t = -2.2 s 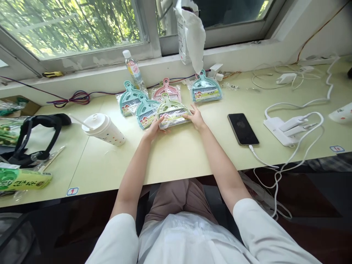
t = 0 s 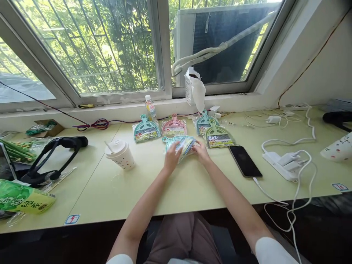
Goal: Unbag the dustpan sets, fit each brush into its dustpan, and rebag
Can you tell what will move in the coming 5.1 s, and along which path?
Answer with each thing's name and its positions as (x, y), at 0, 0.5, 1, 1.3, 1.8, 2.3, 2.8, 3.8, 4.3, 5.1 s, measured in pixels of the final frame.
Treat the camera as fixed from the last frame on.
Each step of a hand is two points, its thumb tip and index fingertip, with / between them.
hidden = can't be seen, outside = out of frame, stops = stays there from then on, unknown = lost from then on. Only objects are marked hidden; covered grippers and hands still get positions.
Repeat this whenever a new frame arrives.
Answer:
teal dustpan: (180, 145) (189, 148) (186, 146) (187, 146) (176, 140) (180, 141) (182, 144) (195, 137) (174, 145) (173, 145)
small teal brush: (181, 146) (190, 148) (187, 147) (188, 146) (177, 141) (182, 142) (183, 145) (196, 137) (176, 147) (175, 148)
colorful label card: (186, 148) (193, 149) (191, 149) (191, 149) (182, 143) (187, 145) (189, 148) (200, 140) (192, 153) (202, 155)
clear plastic bag: (180, 146) (190, 149) (188, 147) (189, 147) (182, 141) (186, 143) (186, 146) (148, 135) (146, 141) (146, 141)
left hand: (182, 149)/(181, 144) (182, 150)/(173, 142) (176, 148)/(161, 138) (177, 147)/(170, 137) (169, 144)/(164, 140) (171, 144)/(166, 140) (176, 150)/(172, 139) (160, 142)/(158, 139) (167, 141)/(168, 142) (162, 141)/(162, 140)
right hand: (190, 143)/(193, 140) (201, 140)/(203, 136) (200, 140)/(203, 135) (200, 141)/(200, 138) (204, 137)/(202, 139) (193, 141)/(193, 142) (194, 143)/(194, 139) (202, 140)/(206, 137) (194, 146)/(195, 145) (189, 144)/(185, 141)

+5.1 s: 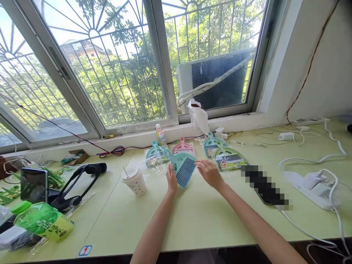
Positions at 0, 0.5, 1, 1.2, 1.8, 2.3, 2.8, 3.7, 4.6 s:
teal dustpan: (183, 166) (187, 178) (178, 167) (190, 179) (198, 190) (206, 198) (205, 197) (197, 177) (184, 165)
small teal brush: (184, 169) (191, 174) (207, 173) (221, 186) (213, 188) (207, 197) (206, 198) (195, 175) (186, 167)
colorful label card: (211, 176) (219, 177) (219, 177) (219, 177) (219, 177) (219, 177) (219, 177) (219, 177) (204, 196)
left hand: (172, 164)/(172, 162) (180, 165)/(185, 162) (166, 159)/(170, 163) (179, 166)/(179, 175) (190, 175)/(187, 182) (187, 179)/(194, 173) (190, 179)/(195, 177) (191, 169)/(195, 170) (181, 167)/(179, 164)
right hand: (198, 165)/(194, 162) (190, 164)/(189, 166) (199, 162)/(200, 167) (216, 176)/(221, 175) (206, 177)/(209, 176) (199, 182)/(201, 180) (198, 185)/(200, 184) (195, 166)/(195, 166) (205, 202)/(201, 196)

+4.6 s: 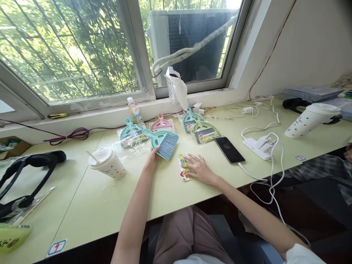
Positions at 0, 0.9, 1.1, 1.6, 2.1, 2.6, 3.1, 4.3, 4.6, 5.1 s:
teal dustpan: (164, 143) (164, 140) (165, 139) (170, 140) (176, 137) (174, 141) (170, 141) (171, 137) stops
small teal brush: (166, 144) (165, 140) (166, 140) (171, 140) (177, 137) (175, 141) (171, 141) (172, 138) stops
colorful label card: (185, 168) (170, 143) (172, 143) (175, 140) (182, 137) (179, 140) (177, 141) (177, 140) (177, 141) (178, 144)
clear plastic bag: (134, 144) (134, 144) (134, 144) (136, 145) (144, 147) (144, 150) (147, 143) (166, 136) (171, 137) (173, 137)
left hand: (160, 145)/(159, 143) (165, 150)/(161, 142) (168, 150)/(163, 143) (149, 147)/(143, 140) (143, 150)/(148, 152) (151, 149)/(153, 149) (152, 144)/(152, 141) (166, 142)/(169, 142) (171, 144)/(166, 138) (171, 144)/(162, 137)

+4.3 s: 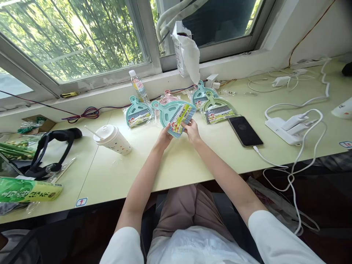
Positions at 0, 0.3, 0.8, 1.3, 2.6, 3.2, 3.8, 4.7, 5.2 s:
teal dustpan: (175, 116) (176, 116) (176, 114) (175, 113) (168, 118) (174, 121) stops
small teal brush: (176, 117) (177, 117) (178, 115) (176, 114) (168, 119) (174, 121) stops
colorful label card: (181, 120) (181, 120) (182, 123) (181, 121) (170, 122) (177, 128) stops
clear plastic bag: (168, 114) (173, 115) (176, 116) (176, 114) (168, 120) (174, 123) stops
left hand: (170, 121)/(173, 121) (174, 123)/(169, 116) (174, 124)/(165, 115) (174, 124)/(163, 113) (161, 127)/(161, 125) (169, 132)/(168, 126) (169, 129)/(160, 121) (156, 123)/(157, 124) (153, 124)/(150, 120)
right hand: (179, 122)/(183, 120) (181, 122)/(185, 120) (188, 118)/(188, 118) (185, 115)/(186, 115) (188, 121)/(183, 115) (188, 120)/(187, 119) (189, 125)/(188, 119) (267, 135)/(257, 135) (270, 134)/(260, 134)

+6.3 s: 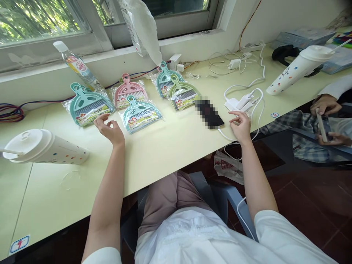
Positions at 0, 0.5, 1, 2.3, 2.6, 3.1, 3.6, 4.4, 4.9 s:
green bagged dustpan set: (184, 94) (184, 94) (184, 94) (184, 94) (184, 94) (184, 94) (184, 94) (179, 94) (167, 88)
left hand: (113, 124)/(109, 115) (128, 120)/(126, 114) (137, 128)/(138, 127) (135, 125)/(134, 124) (134, 125)/(131, 119) (128, 124)/(125, 116) (128, 123)/(125, 115) (134, 124)/(130, 123) (132, 122)/(128, 118)
right hand: (232, 123)/(229, 113) (232, 123)/(228, 114) (167, 130)/(164, 116) (159, 115)/(157, 112) (159, 113)/(156, 108) (157, 112)/(157, 111) (165, 112)/(161, 104) (179, 98)/(180, 89) (166, 93)/(168, 83)

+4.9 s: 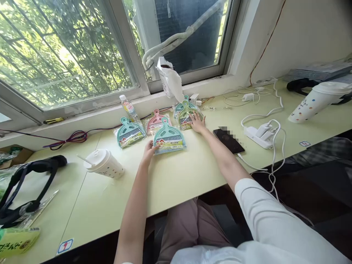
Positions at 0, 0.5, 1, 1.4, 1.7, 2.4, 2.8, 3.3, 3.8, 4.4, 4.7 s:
teal dustpan: (168, 138) (188, 120) (187, 113) (192, 120) stops
small teal brush: (168, 138) (188, 120) (188, 114) (192, 121) stops
colorful label card: (169, 146) (191, 127) (190, 119) (194, 126) stops
clear plastic bag: (168, 139) (189, 121) (188, 115) (192, 121) stops
teal bagged dustpan set: (130, 133) (130, 133) (130, 133) (130, 133) (130, 133) (130, 133) (132, 134) (133, 135) (134, 137) (161, 136) (162, 140)
black smartphone: (229, 141) (229, 141) (229, 141) (229, 141) (229, 141) (229, 141) (229, 141) (226, 142) (226, 131) (232, 132) (232, 132)
left hand: (162, 145)/(158, 142) (182, 129)/(179, 124) (183, 121)/(173, 117) (168, 140)/(164, 132) (135, 147)/(127, 140) (138, 150)/(133, 145) (133, 149)/(134, 148) (134, 147)/(134, 146) (133, 148)/(124, 147) (158, 145)/(154, 139) (150, 144)/(155, 142)
right hand: (188, 122)/(189, 114) (206, 112)/(204, 105) (189, 127)/(189, 120) (217, 138)/(211, 134) (242, 153)/(245, 142) (242, 150)/(247, 142) (240, 149)/(246, 141) (226, 150)/(239, 136) (224, 136)/(230, 125) (168, 144)/(160, 142) (163, 151)/(160, 154)

